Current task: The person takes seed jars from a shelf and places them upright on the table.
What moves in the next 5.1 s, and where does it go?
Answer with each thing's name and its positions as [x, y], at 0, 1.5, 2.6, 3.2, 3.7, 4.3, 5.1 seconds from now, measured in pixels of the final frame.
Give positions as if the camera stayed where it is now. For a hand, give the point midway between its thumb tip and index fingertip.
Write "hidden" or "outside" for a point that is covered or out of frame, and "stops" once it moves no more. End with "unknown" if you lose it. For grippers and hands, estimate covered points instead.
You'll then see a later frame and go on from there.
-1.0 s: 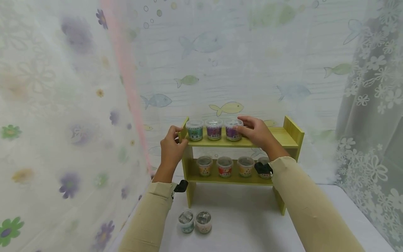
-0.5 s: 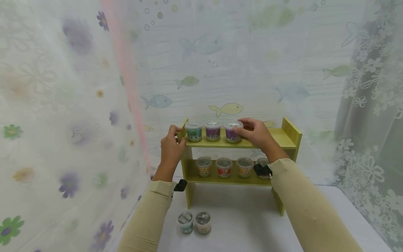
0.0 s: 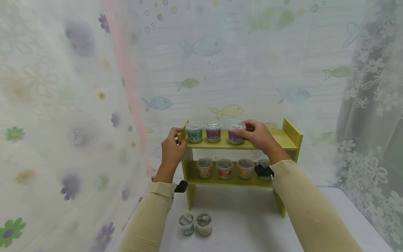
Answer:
purple-labeled seed jar: [236, 134] [237, 133] [238, 134] [238, 135] [240, 137] [240, 140] [242, 145]
right hand: [234, 127] [234, 125] [234, 125] [234, 125] [235, 128] [235, 132] [237, 138]

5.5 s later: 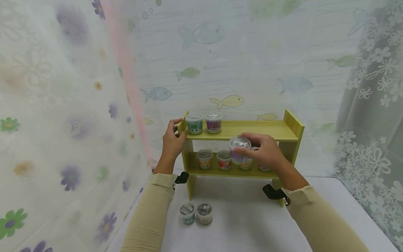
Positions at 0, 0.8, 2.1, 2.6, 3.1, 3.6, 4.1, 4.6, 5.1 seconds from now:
purple-labeled seed jar: [240, 150] [232, 163] [228, 187] [225, 196] [225, 204] [225, 210] [224, 213] stops
right hand: [235, 144] [227, 159] [223, 182] [221, 191] [221, 199] [219, 204] [218, 208] stops

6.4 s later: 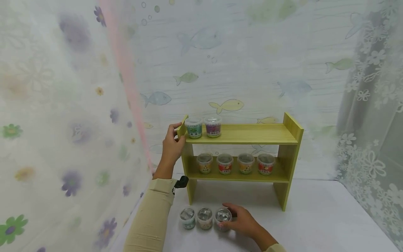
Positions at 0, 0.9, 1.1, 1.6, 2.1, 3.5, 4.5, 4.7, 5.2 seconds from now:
right hand: [219, 213] [217, 206] [217, 203] [215, 193] [214, 183] [216, 153] [217, 121] stops

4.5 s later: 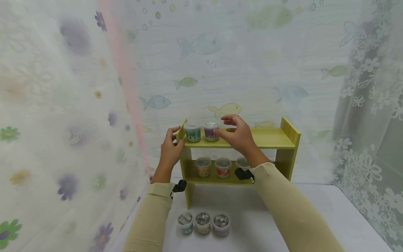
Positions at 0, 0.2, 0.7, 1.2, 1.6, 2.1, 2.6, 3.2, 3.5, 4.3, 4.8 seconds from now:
purple-labeled seed jar: [212, 132] [212, 132] [213, 131] [213, 132] [214, 131] [217, 132] [219, 133] [219, 133] [218, 133] [220, 133] [224, 134]

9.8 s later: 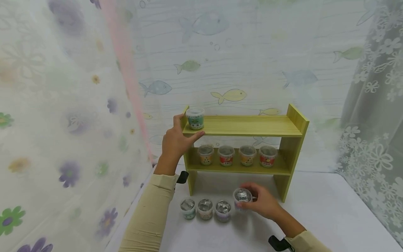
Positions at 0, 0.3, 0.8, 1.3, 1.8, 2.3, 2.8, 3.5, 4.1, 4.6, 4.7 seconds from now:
purple-labeled seed jar: [242, 199] [243, 202] [243, 208] [243, 211] stops
right hand: [237, 196] [237, 198] [237, 202] [237, 206] [237, 208] [236, 208] [235, 199] [231, 185] [226, 176] [222, 166] [221, 164]

